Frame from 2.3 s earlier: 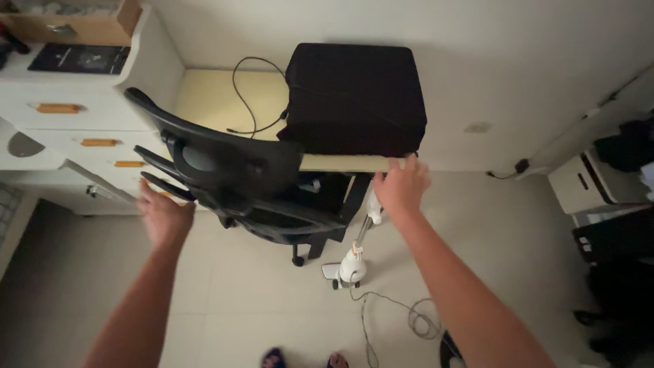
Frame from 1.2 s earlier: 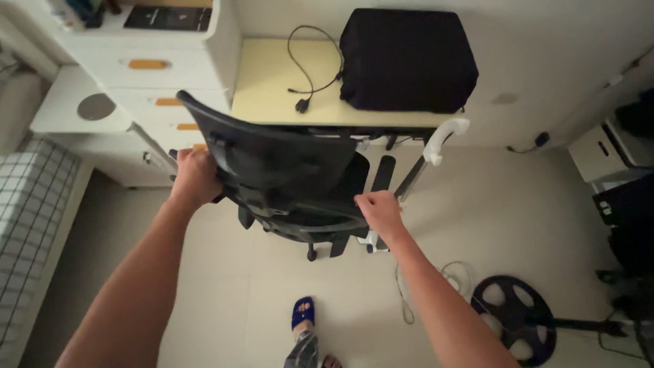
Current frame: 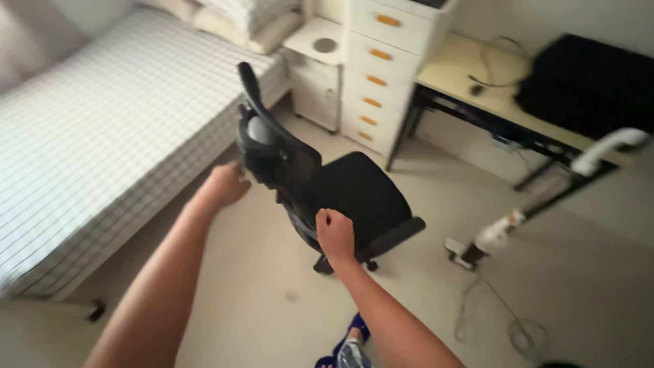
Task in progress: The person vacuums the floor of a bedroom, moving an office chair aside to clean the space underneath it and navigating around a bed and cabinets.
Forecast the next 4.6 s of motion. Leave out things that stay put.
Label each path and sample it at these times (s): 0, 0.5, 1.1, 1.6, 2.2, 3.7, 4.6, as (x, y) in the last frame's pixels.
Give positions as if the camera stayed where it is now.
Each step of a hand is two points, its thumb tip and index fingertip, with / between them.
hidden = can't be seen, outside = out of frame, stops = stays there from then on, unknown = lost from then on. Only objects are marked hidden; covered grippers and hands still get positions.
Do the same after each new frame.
black office chair: (322, 199) (294, 228) stops
white corded stick vacuum: (506, 225) (506, 225) (506, 225) (520, 232) (502, 249) (493, 214) (495, 213)
left hand: (245, 183)/(241, 169) (337, 196)/(331, 207) (511, 165)/(508, 171) (592, 141)/(583, 150) (570, 191)/(566, 199) (524, 225)/(519, 225) (526, 230)/(518, 229)
right hand: (321, 210)/(323, 228) (398, 176)/(393, 182) (638, 138)/(629, 147) (619, 146)/(628, 148) (584, 172)/(578, 182) (531, 228)/(517, 231) (530, 234)/(514, 243)

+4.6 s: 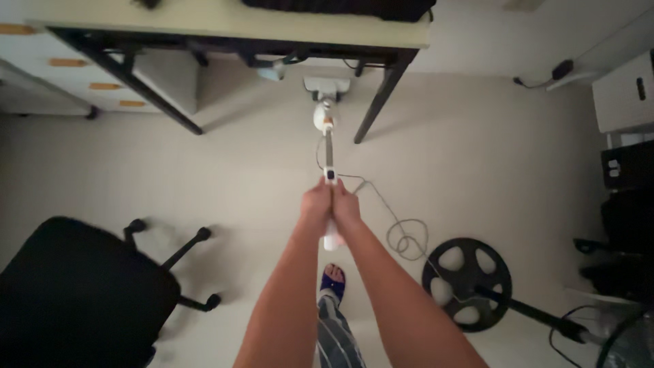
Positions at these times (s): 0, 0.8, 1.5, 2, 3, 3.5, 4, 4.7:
white corded stick vacuum: (327, 128) (290, 255) (273, 179) (287, 112) (256, 192) (215, 228) (217, 208) (226, 119)
left hand: (328, 181)/(326, 175) (286, 339)/(282, 322) (264, 250)/(263, 241) (279, 165)/(280, 167) (229, 268)/(232, 260) (192, 308)/(198, 296) (201, 292)/(205, 281) (216, 176)/(219, 174)
right hand: (337, 178)/(329, 191) (292, 345)/(275, 350) (276, 245)/(265, 251) (290, 166)/(283, 182) (249, 259)/(239, 265) (196, 313)/(186, 316) (204, 295)/(192, 304) (222, 173)/(215, 185)

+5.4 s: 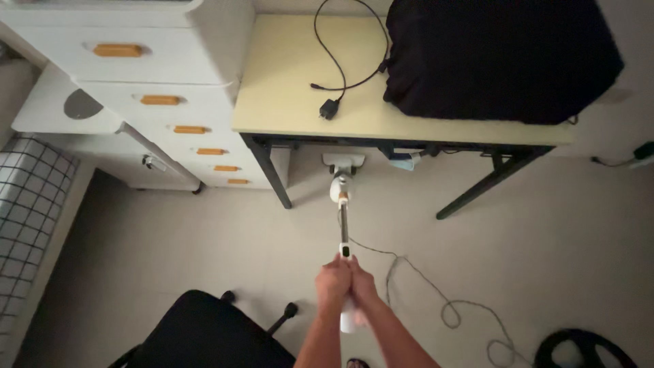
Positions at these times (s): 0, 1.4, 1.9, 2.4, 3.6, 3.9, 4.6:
white corded stick vacuum: (342, 199) (305, 200) (304, 183) (319, 229) outside outside outside
left hand: (343, 257)/(340, 258) (283, 268)/(282, 265) (293, 241)/(292, 239) (268, 297)/(266, 291) outside outside outside
right hand: (353, 255)/(339, 264) (295, 267)/(281, 272) (304, 242)/(302, 242) (332, 306)/(322, 322) outside outside outside

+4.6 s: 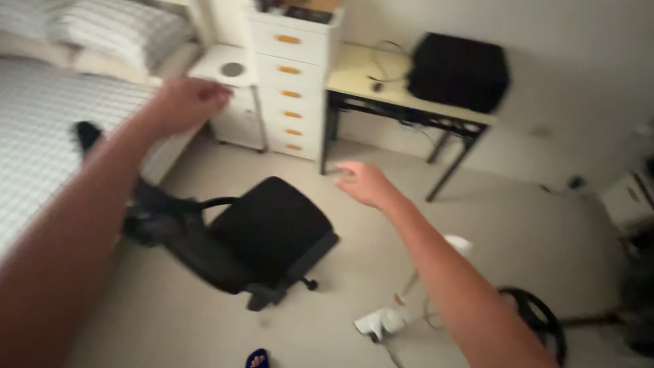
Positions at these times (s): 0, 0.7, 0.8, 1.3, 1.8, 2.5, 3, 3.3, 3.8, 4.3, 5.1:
black office chair: (235, 240) (243, 253) (248, 245) (312, 224) (360, 185) (375, 203) (348, 241) (350, 238) (371, 197) (358, 206) (384, 174)
left hand: (224, 101)/(226, 92) (133, 154)/(155, 147) (147, 150)/(172, 150) (252, 171)/(266, 154) (320, 146)/(315, 139) (366, 103)/(379, 107) (430, 87)/(431, 105) (445, 112)/(443, 130) (465, 118)/(440, 127) (474, 96)/(445, 110) (339, 128)/(343, 116)
right hand: (337, 184)/(340, 167) (148, 214)/(134, 177) (152, 201)/(140, 165) (296, 171)/(282, 142) (388, 125)/(374, 106) (450, 127)/(449, 130) (445, 190)/(457, 188) (444, 178)/(444, 181) (475, 167)/(462, 170) (460, 212)/(455, 212) (426, 152)/(426, 136)

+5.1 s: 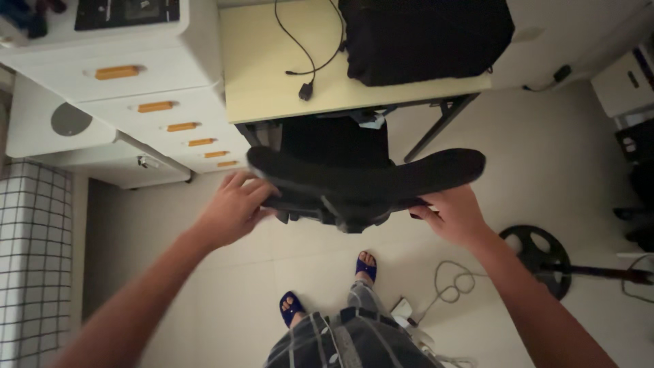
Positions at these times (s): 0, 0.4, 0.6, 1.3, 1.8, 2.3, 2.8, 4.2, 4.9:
black office chair: (342, 179) (347, 139) (347, 122) (338, 109) (329, 125) stops
white corded stick vacuum: (409, 322) (409, 322) (409, 322) (409, 322) (442, 345) (413, 340) (354, 312) outside (285, 293)
left hand: (273, 217)/(271, 194) (292, 151)/(280, 141) (298, 128)/(286, 118) (313, 153)/(309, 132) (392, 261)/(395, 253) (419, 355)/(411, 347) outside outside (351, 356)/(362, 346)
right hand: (411, 212)/(405, 190) (420, 137)/(420, 126) (418, 107)/(419, 93) (457, 193)/(457, 171) outside outside outside outside outside/(354, 361)

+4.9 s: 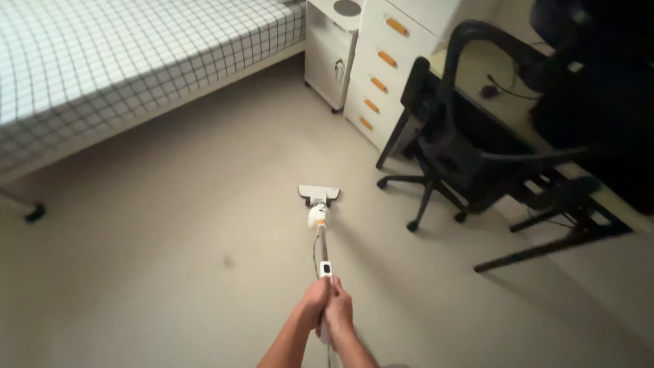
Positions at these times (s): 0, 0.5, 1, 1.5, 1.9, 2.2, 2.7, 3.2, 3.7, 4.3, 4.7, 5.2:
white corded stick vacuum: (321, 223) (325, 185) (350, 258) (380, 335) (413, 350) (408, 348) (392, 249) (401, 223) (375, 283) (341, 352) (291, 326) (263, 256)
left hand: (327, 276)/(336, 287) (336, 235)/(346, 249) (363, 318)/(372, 332) outside outside outside (393, 311)/(388, 323) (391, 283)/(390, 299) (363, 352)/outside outside outside (256, 322)/(259, 333)
right hand: (333, 274)/(331, 273) (343, 232)/(333, 239) (381, 331)/(373, 323) outside outside outside (415, 319)/(399, 325) (420, 282)/(400, 293) (375, 367)/(367, 360) outside outside (265, 333)/(253, 339)

